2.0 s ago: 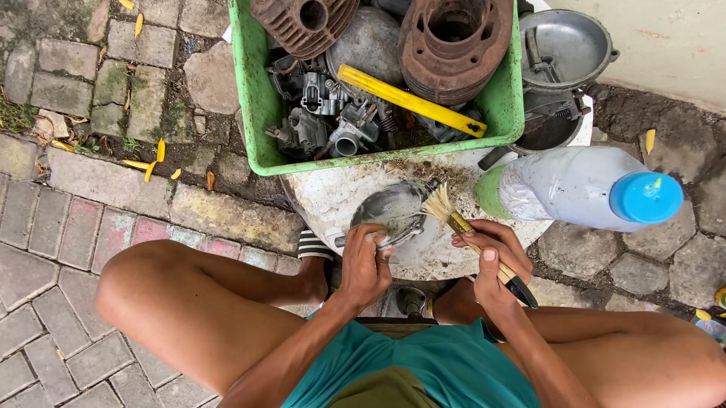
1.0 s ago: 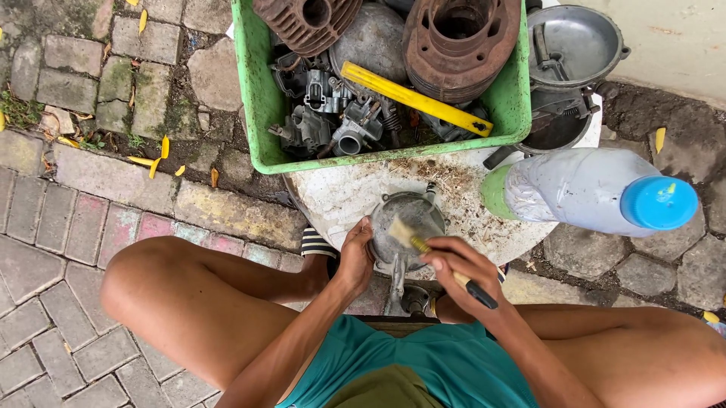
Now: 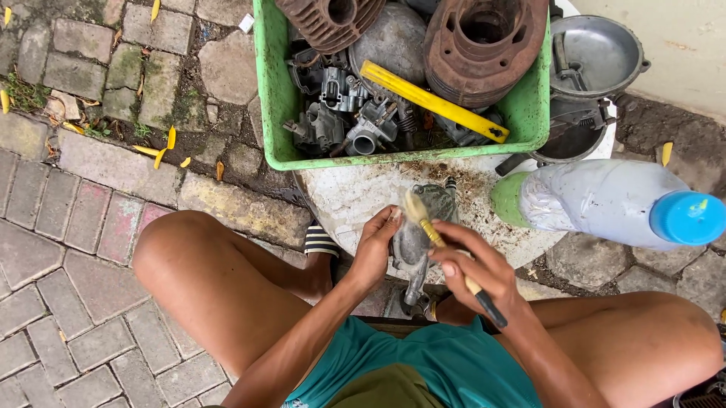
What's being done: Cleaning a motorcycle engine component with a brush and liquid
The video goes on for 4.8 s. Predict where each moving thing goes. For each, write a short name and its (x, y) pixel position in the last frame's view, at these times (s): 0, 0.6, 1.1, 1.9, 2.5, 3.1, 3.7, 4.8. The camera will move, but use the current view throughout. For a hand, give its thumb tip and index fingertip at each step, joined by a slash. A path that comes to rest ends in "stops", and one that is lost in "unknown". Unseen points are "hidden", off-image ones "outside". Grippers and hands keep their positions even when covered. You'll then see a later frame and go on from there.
round gray metal engine cover: (425, 224) (415, 220) (402, 219) (401, 230) (409, 234) (413, 235) (410, 238) (395, 229)
wooden paintbrush with black tip: (453, 257) (446, 290) (460, 287) (467, 322) (476, 279) (468, 291) (442, 289) (427, 308)
left hand: (398, 213)/(410, 215) (378, 215)/(385, 204) (370, 209)/(382, 206) (355, 225)/(373, 218) (369, 230)/(371, 215) (379, 222)/(390, 243) (382, 228)/(397, 245) (356, 216)/(370, 224)
right hand: (451, 264)/(440, 264) (435, 295)/(431, 293) (449, 284)/(435, 283) (471, 332)/(451, 321) (462, 284)/(459, 274) (487, 302)/(446, 292) (425, 292)/(425, 288) (410, 311)/(415, 303)

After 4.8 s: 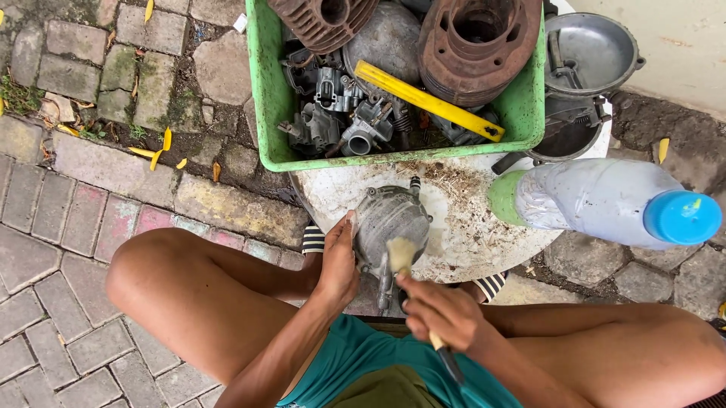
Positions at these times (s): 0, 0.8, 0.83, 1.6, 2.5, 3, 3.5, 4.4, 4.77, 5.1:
round gray metal engine cover: (391, 229) (383, 226) (385, 226) (398, 239) (414, 216) (413, 215) (409, 214) (428, 209) stops
wooden paintbrush with black tip: (423, 308) (486, 265) (496, 259) (481, 275) (497, 239) (491, 243) (438, 253) (400, 278) (440, 255) (415, 258)
left hand: (352, 216)/(366, 225) (335, 218)/(358, 212) (336, 219)/(359, 212) (357, 220)/(375, 225) (424, 200)/(404, 190) (395, 194)/(399, 180) (354, 231)/(352, 225) (376, 241)/(380, 228) stops
right hand: (406, 311)/(411, 303) (496, 254)/(465, 254) (494, 257)/(467, 255) (490, 267)/(458, 278) (478, 221)/(466, 216) (479, 228)/(466, 213) (427, 244)/(424, 226) (393, 277)/(386, 260) (428, 247)/(422, 230) (403, 249)/(394, 232)

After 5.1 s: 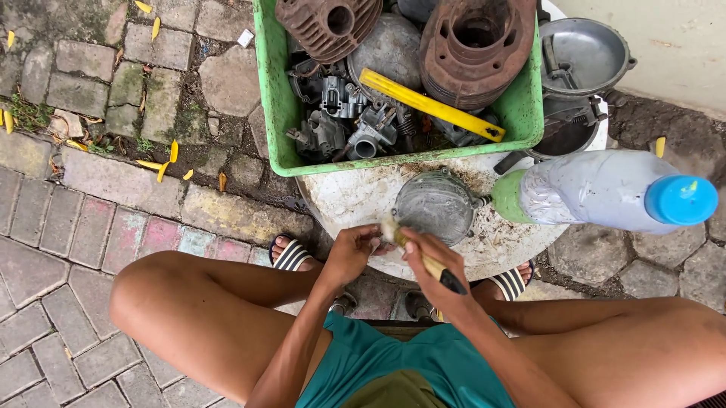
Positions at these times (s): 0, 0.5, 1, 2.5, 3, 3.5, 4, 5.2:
round gray metal engine cover: (434, 210) (434, 211) (434, 212) (433, 211) (421, 204) (411, 204) stops
wooden paintbrush with black tip: (423, 257) (415, 254) (414, 265) (427, 277) (456, 260) (451, 266) (446, 285) (476, 247)
left hand: (379, 241)/(387, 228) (377, 245)/(381, 229) (369, 238)/(381, 230) (393, 233)/(394, 219) (373, 222)/(374, 213) (368, 211)/(365, 202) (376, 217)/(370, 204) (375, 215)/(373, 206)
right hand: (411, 249)/(402, 232) (402, 243)/(394, 233) (405, 254)/(393, 244) (422, 267)/(416, 252) (451, 251)/(442, 237) (444, 256)/(435, 240) (438, 269)/(436, 257) (471, 235)/(466, 217)

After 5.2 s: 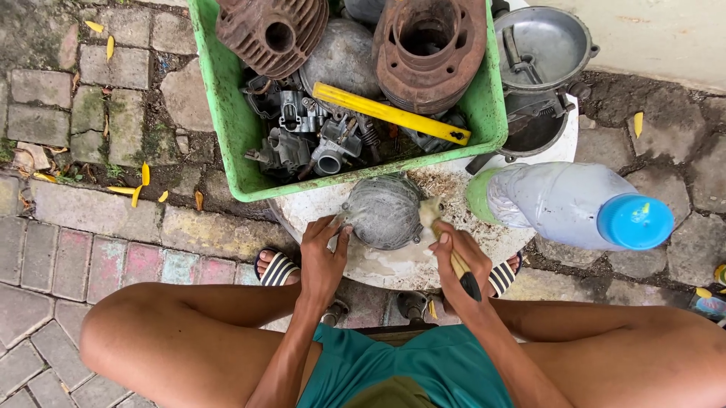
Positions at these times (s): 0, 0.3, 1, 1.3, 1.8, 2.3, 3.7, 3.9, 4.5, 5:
round gray metal engine cover: (383, 212) (383, 212) (389, 228) stops
wooden paintbrush with black tip: (450, 252) (451, 245) (433, 227) (426, 232) (419, 255) (451, 241) (475, 227) (459, 246) (431, 259) (426, 254)
left hand: (347, 227)/(344, 217) (351, 227)/(344, 215) (375, 243)/(345, 223) (369, 236)/(352, 236) (381, 253)/(370, 233) (385, 260)/(372, 242) (375, 262)/(363, 248) (371, 259)/(361, 247) (364, 258)/(359, 241) (368, 261)/(357, 238)
right hand: (444, 240)/(438, 221) (444, 231)/(437, 213) (423, 221)/(407, 209) (416, 221)/(400, 212) (407, 241)/(388, 223) (448, 222)/(434, 205) (470, 213)/(450, 206) (452, 235)/(438, 220) (423, 251)/(411, 232) (419, 241)/(403, 222)

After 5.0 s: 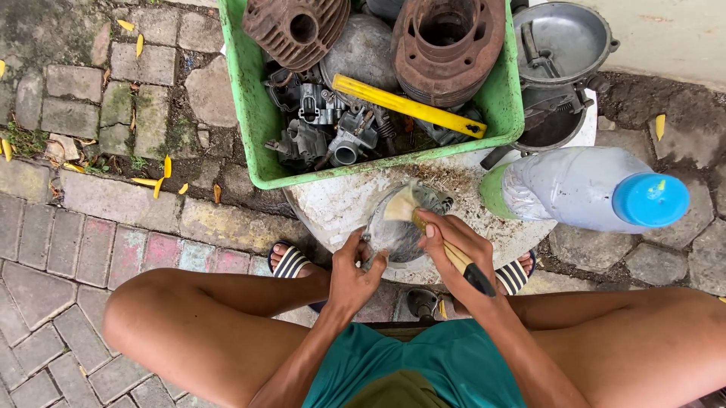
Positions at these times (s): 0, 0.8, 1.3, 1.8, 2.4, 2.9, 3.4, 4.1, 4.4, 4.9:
wooden paintbrush with black tip: (440, 244) (432, 256) (439, 259) (461, 234) (457, 230) (463, 230) (457, 249) (466, 241) (466, 242) (473, 225)
left hand: (380, 253)/(371, 230) (385, 259)/(375, 233) (377, 253)/(371, 233) (374, 250)/(371, 233) (375, 248)/(370, 231) (370, 241)/(369, 228) (368, 242)/(369, 230) (366, 239)/(369, 231) (363, 237)/(369, 230) (367, 244)/(369, 234)
right hand: (433, 231)/(418, 212) (415, 239)/(401, 228) (424, 247)/(405, 237) (452, 223)/(439, 204) (454, 220)/(439, 200) (459, 216)/(443, 204) (448, 239)/(429, 234) (468, 227)/(451, 210) (466, 230)/(451, 208) (471, 214)/(459, 200)

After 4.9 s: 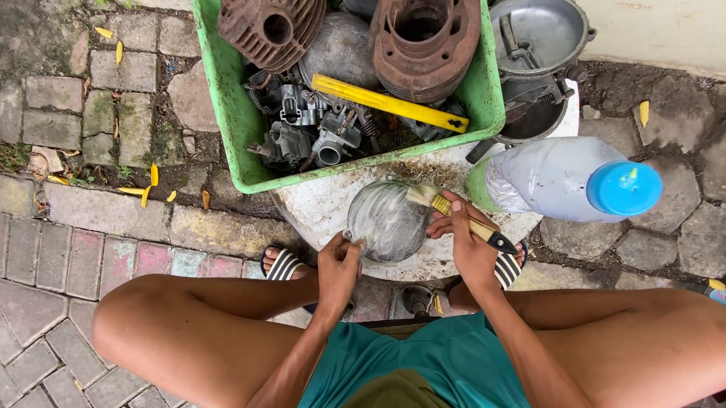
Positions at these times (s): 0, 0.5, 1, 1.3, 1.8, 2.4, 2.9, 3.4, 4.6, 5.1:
wooden paintbrush with black tip: (461, 220) (453, 233) (420, 287) (410, 293) (419, 293) (428, 297) (450, 281) (462, 250) (454, 226) (447, 221)
left hand: (357, 244)/(359, 234) (356, 244)/(360, 238) (350, 240)/(359, 237) (346, 239)/(355, 234) (343, 236)/(354, 232) (340, 229)/(357, 246) (339, 231)/(356, 239) (341, 231)/(359, 245) (344, 237)/(362, 253) (345, 240)/(361, 266)
right hand: (458, 209)/(446, 195) (446, 220)/(425, 215) (405, 273)/(389, 261) (398, 282)/(383, 270) (411, 285)/(396, 274) (420, 289)/(406, 277) (442, 273)/(431, 253) (458, 237)/(443, 225) (452, 215)/(438, 201) (443, 208)/(428, 196)

